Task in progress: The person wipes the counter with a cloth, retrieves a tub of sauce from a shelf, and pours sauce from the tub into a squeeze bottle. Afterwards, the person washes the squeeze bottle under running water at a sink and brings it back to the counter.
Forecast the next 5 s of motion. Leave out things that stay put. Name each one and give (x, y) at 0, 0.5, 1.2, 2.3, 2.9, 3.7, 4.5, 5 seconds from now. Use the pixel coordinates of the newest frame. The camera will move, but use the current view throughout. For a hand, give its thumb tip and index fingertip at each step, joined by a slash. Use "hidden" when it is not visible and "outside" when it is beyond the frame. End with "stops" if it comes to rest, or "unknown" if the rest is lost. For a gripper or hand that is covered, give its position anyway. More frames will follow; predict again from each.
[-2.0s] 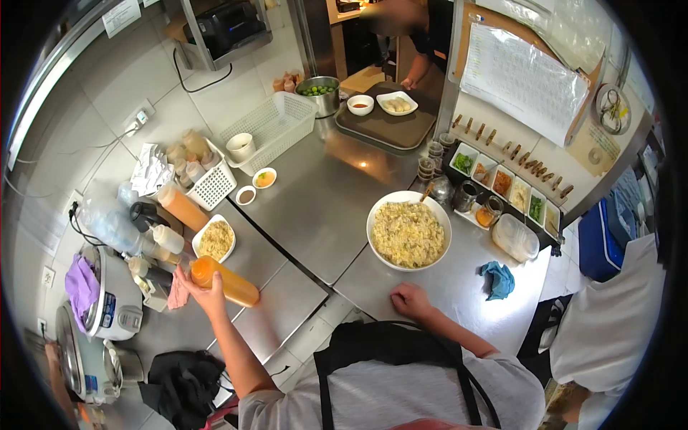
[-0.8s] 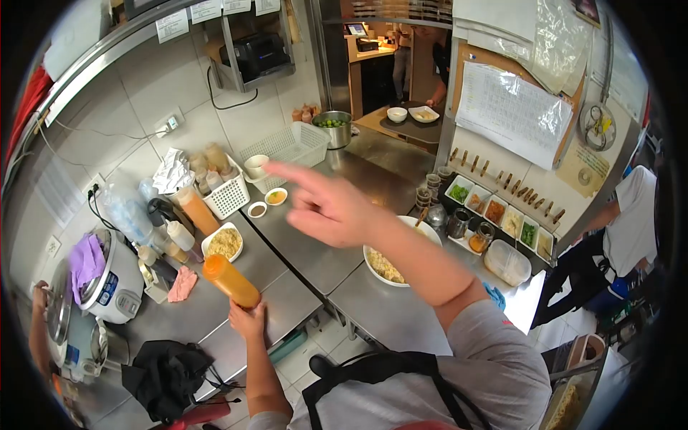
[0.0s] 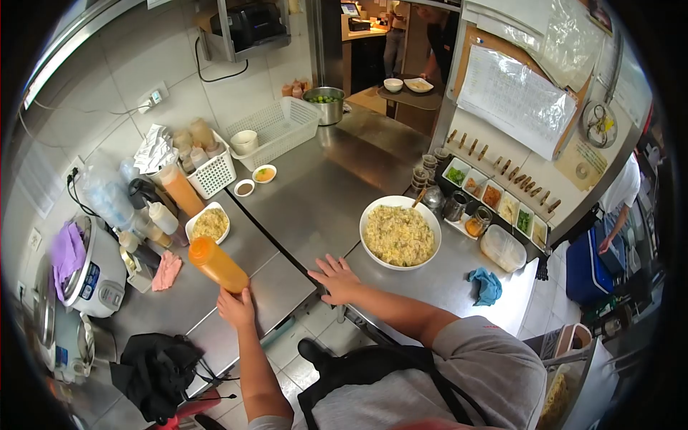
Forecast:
left hand: (246, 292)/(222, 285) (245, 290)/(222, 285) (244, 291)/(223, 286) (245, 299)/(238, 296) (243, 300)/(238, 297) (264, 320)/(254, 313) (285, 342)/(260, 326) (289, 345)/(260, 325)

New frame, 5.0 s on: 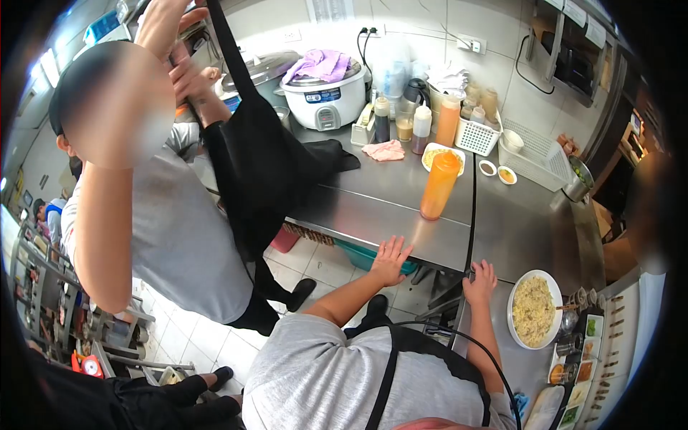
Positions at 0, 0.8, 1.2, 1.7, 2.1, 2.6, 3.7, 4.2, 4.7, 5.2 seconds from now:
left hand: (403, 277)/(411, 245) (402, 278)/(410, 244) (404, 277)/(412, 245) (403, 277)/(412, 245) (379, 275)/(385, 255) (296, 306)/(292, 309) (243, 338)/(245, 342) (208, 340)/(188, 348) (209, 345)/(191, 339) (237, 397)/(238, 400)
right hand: (468, 281)/(475, 265) (467, 279)/(474, 264) (468, 280)/(475, 265) (468, 279)/(475, 264) (469, 279)/(475, 263) (471, 275)/(477, 262) (470, 275)/(476, 264) (472, 274)/(477, 264) (405, 313)/(416, 298) (260, 368)/(260, 361)

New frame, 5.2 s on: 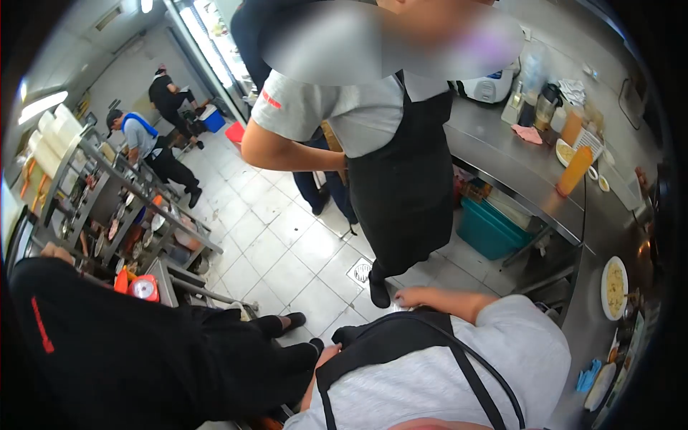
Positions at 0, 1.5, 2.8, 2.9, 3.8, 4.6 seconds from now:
left hand: (343, 343)/(340, 347) (315, 312)/(312, 314) (244, 265)/(242, 269) (234, 264)/(231, 270) (219, 263)/(223, 271) (233, 199)/(238, 200)
right hand: (401, 307)/(398, 301) (441, 313)/(445, 313) (360, 227)/(365, 228) (344, 209)/(348, 209) (184, 191)/(184, 191) (157, 217)/(160, 219)

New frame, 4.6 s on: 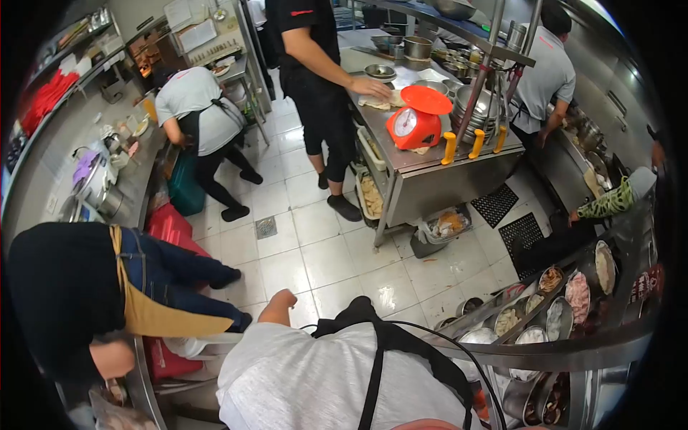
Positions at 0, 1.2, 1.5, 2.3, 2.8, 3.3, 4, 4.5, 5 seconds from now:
sauce tub with orange lid labelled SS SAUCE: hidden hidden hidden (542, 341) (542, 341) (544, 345) (539, 288) (437, 237) (313, 157)
left hand: (295, 300)/(291, 299) (317, 275)/(316, 266) (330, 275)/(329, 266) (308, 278)/(305, 277) (339, 249)/(336, 250) (369, 254)/(365, 254) (348, 249)/(349, 245) (315, 258)/(308, 257) (293, 218)/(290, 213)
right hand: (488, 367)/(483, 366) (472, 411)/(470, 409) (475, 411)/(473, 408) (414, 367)/(405, 374) (537, 322)/(532, 321) (544, 346)/(541, 348) (537, 296)/(539, 301) (449, 242)/(454, 244) (330, 160)/(336, 160)

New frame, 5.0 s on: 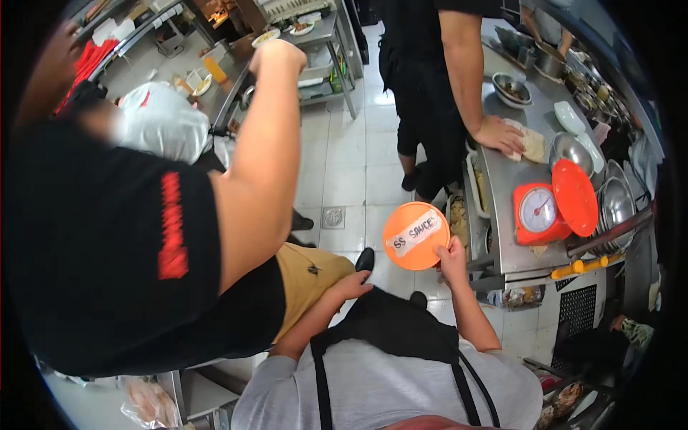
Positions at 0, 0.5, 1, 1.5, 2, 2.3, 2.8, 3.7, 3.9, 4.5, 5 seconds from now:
small orange bottle cap: hidden hidden (208, 61) (208, 61) (208, 61) (208, 61) (205, 62) (202, 61) (201, 60) (211, 69) (219, 75)
sauce tub with orange lid labelled SS SAUCE: (416, 235) (422, 214) (347, 167) (297, 110) (229, 83) (207, 90) (195, 87) stops
left hand: (369, 287)/(367, 273) (349, 241)/(346, 230) (274, 186)/(277, 194) (246, 168)/(248, 171) (226, 125)/(228, 126) (215, 94)/(216, 94) (216, 63)/(203, 66) (211, 66)/(201, 68) (211, 66)/(202, 68) (212, 72)/(203, 74) (213, 79)/(204, 84)
right hand: (437, 247)/(444, 249) (443, 214)/(450, 215) (368, 164)/(373, 165) (313, 105)/(317, 105) (235, 73)/(239, 73) (210, 79)/(213, 81) (207, 63)/(207, 62) (208, 62)/(204, 64) (208, 61)/(206, 63) (206, 65)/(201, 67) (224, 79)/(220, 82)

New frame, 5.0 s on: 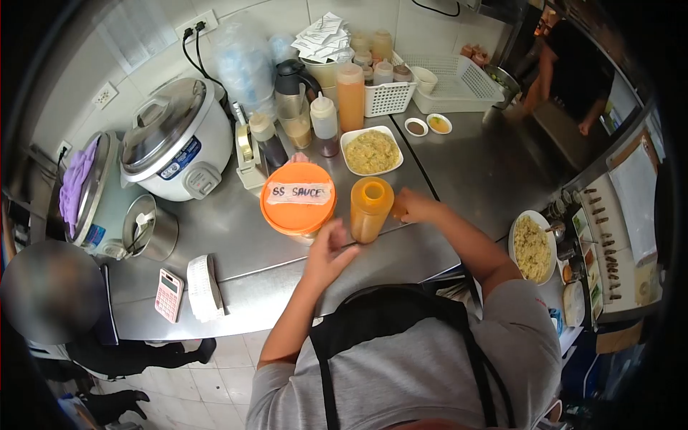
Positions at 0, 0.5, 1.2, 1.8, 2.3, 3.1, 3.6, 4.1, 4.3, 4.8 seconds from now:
sauce tub with orange lid labelled SS SAUCE: (298, 200) (296, 207) (265, 238) (273, 237) (257, 245) (265, 297) (255, 307) (256, 301) (258, 298) (264, 293)
stack of white paper receipts: (204, 288) (204, 288) (204, 288) (204, 288) (204, 288) (204, 288) (196, 292) (182, 290) (177, 293) (171, 302)
left hand: (352, 250)/(333, 220) (309, 244)/(270, 213) (278, 270)/(240, 228) (278, 272)/(242, 221) (271, 272)/(225, 229) (265, 314)/(241, 257) (217, 292)/(204, 294) (202, 292)/(192, 291) (199, 292)/(187, 289) (250, 307)/(247, 261)
right hand: (404, 208)/(396, 200) (264, 176)/(277, 166) (220, 226)/(234, 219) (239, 215)/(247, 203) (218, 227)/(230, 220) (243, 248)/(250, 251) (230, 267)/(237, 267) (229, 261)/(237, 260) (230, 256)/(239, 256) (237, 247)/(242, 248)

